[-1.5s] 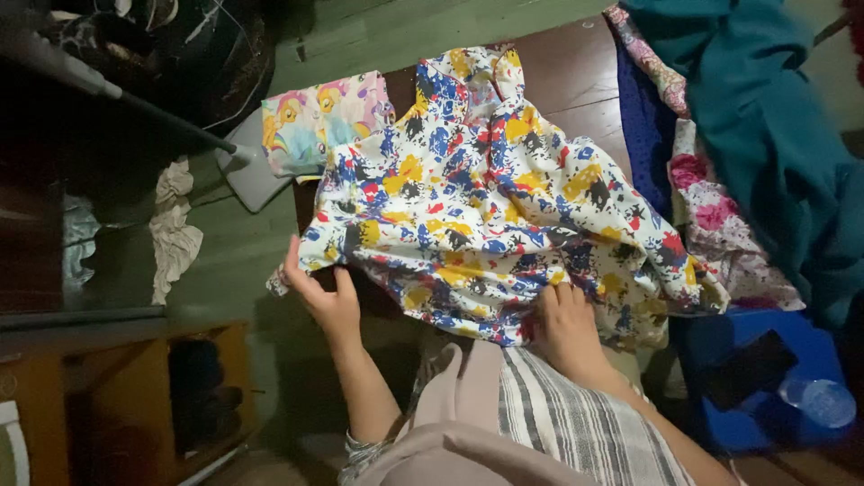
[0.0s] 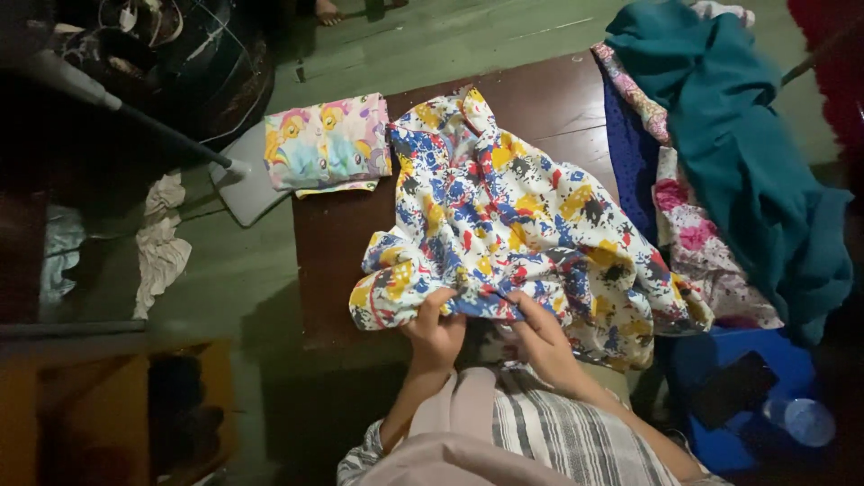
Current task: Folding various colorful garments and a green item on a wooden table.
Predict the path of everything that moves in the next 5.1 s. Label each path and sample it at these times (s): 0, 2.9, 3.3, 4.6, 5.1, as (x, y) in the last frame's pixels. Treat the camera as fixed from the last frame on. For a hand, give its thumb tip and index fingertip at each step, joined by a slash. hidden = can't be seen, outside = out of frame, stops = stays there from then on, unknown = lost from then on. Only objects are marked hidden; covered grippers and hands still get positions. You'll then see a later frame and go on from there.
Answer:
white paint-splatter print shirt: (513, 236) (384, 117) (485, 230) (524, 200) (529, 223)
left hand: (459, 298)/(450, 289) (194, 182)/(219, 106) (297, 364)/(289, 317) (333, 286)/(315, 289) (333, 356)/(328, 344)

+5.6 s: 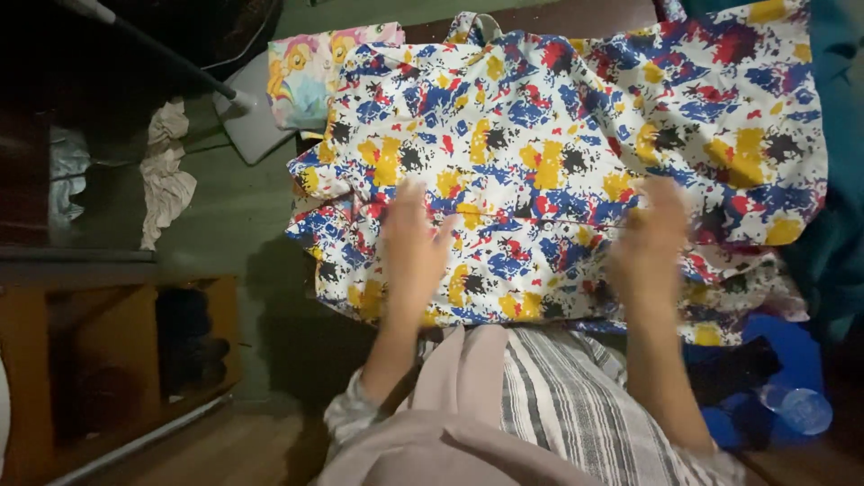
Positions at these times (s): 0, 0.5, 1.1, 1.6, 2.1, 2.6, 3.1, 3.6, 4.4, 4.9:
white paint-splatter print shirt: (556, 182) (557, 177) (537, 195) (537, 196) (537, 196) (540, 198) (550, 208) (546, 210) (547, 208) (538, 182)
left hand: (453, 218)/(417, 184) (462, 194)/(414, 159) (435, 229)/(379, 203) (331, 136)/(311, 95) (362, 103)/(336, 72) (376, 76)/(355, 58) (322, 155)/(328, 152) (384, 157)/(334, 136) (362, 116)/(355, 95) outside
right hand: (636, 227)/(646, 188) (592, 191)/(608, 150) (588, 210)/(606, 167) (587, 212)/(606, 174) (590, 213)/(608, 175) (588, 216)/(606, 176) (594, 213)/(611, 174) (651, 122)/(665, 101) (711, 56)/(715, 37) (792, 22)/(795, 13)

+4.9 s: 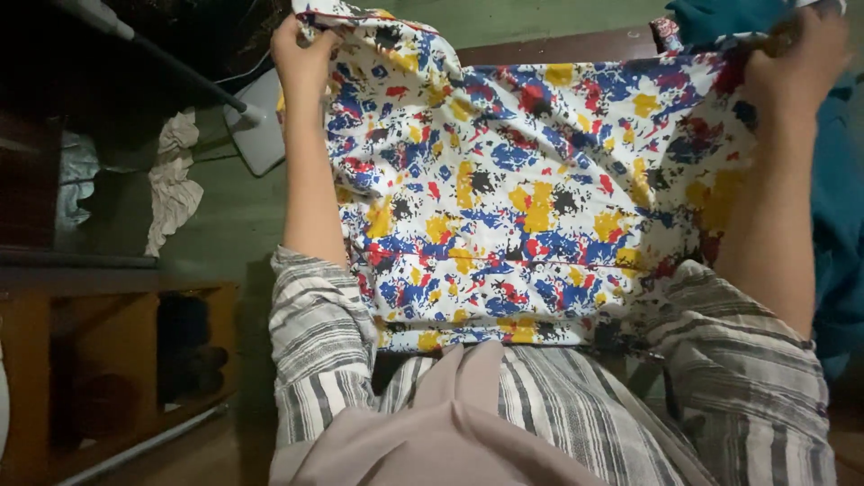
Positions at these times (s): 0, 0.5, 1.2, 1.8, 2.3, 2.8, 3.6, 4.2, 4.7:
white paint-splatter print shirt: (540, 203) (547, 216) (548, 223) (550, 231) (549, 243) (547, 243) (545, 239) (535, 205) (529, 203)
left hand: (331, 29)/(323, 12) (394, 52)/(384, 50) (379, 194)/(387, 171) (385, 209)/(395, 200) (386, 253)/(393, 243) (349, 170)/(336, 172) (351, 159)/(339, 161) (309, 105)/(299, 102) (341, 163)/(320, 167)
right hand: (780, 60)/(782, 52) (718, 85)/(738, 74) (758, 129)/(756, 120) (784, 159)/(763, 157) (776, 232)/(752, 234) (790, 180)/(787, 177) (758, 157)/(803, 147) (782, 69)/(784, 51) (706, 135)/(740, 107)

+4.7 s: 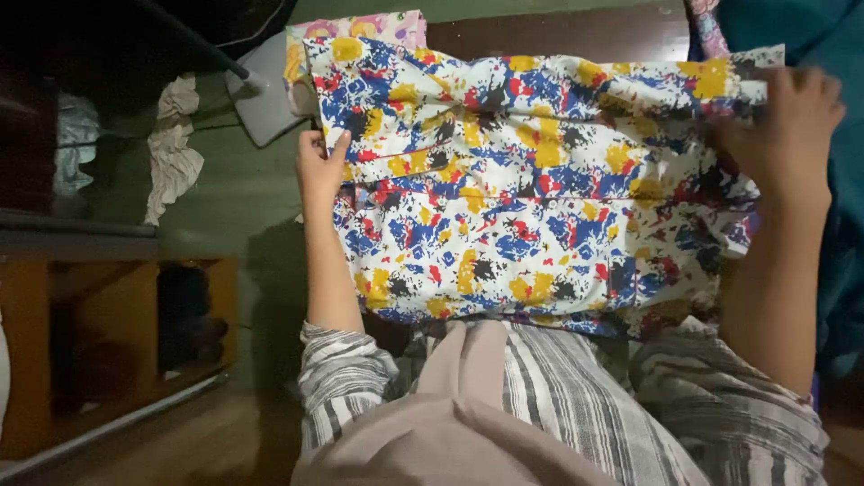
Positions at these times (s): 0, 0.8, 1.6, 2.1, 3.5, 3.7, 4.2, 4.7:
white paint-splatter print shirt: (540, 186) (545, 192) (548, 207) stops
left hand: (344, 136)/(321, 139) (330, 156)/(335, 159) (332, 224)/(319, 207) (329, 220)/(358, 212) (447, 189)/(414, 125) (440, 205)/(387, 127) (392, 159)/(351, 132) (497, 148)/(471, 106)
right hand: (732, 120)/(774, 91) (766, 121)/(787, 112) (773, 172)/(788, 169) (749, 192)/(774, 169) (534, 156)/(542, 119) (638, 129)/(663, 93) (668, 117)/(712, 79) (516, 156)/(533, 108)

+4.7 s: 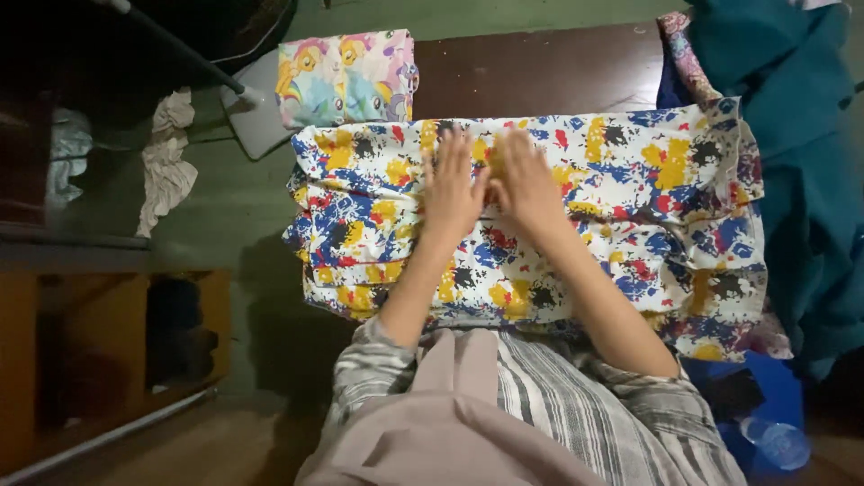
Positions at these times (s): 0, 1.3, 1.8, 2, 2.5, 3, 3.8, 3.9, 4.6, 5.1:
left hand: (484, 168)/(458, 128) (384, 167)/(346, 139) (357, 170)/(309, 150) (467, 212)/(439, 173) (485, 229)/(458, 187) (360, 226)/(327, 203) (354, 263)/(317, 240) (341, 268)/(298, 259) (364, 339)/(368, 322) (352, 347)/(356, 327)
right hand: (503, 176)/(518, 130) (630, 152)/(667, 115) (630, 154)/(670, 117) (593, 187)/(626, 144) (586, 247)/(609, 206) (595, 249)/(614, 212) (597, 252)/(614, 217) (607, 255)/(612, 232) (702, 326)/(730, 352) (713, 357)/(714, 373)

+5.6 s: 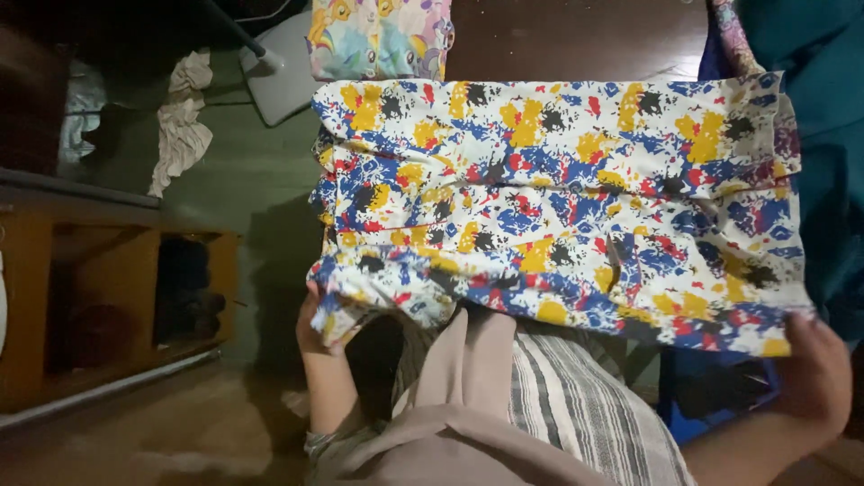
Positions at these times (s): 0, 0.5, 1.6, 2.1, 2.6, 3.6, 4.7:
white paint-splatter print shirt: (556, 203) (553, 171) (573, 170) (574, 172) (578, 173) (578, 173) (568, 171)
left hand: (325, 281)/(356, 257) (328, 189)/(355, 172) (354, 108)/(371, 96) (377, 118)/(348, 110) (364, 108)/(354, 100) (383, 150)/(371, 118) (436, 144)/(400, 119)
right hand: (790, 315)/(774, 312) (826, 214)/(816, 219) (609, 157)/(610, 146) (476, 160)/(488, 122) (482, 176)/(474, 147) (493, 177)/(484, 165) (627, 154)/(651, 112)

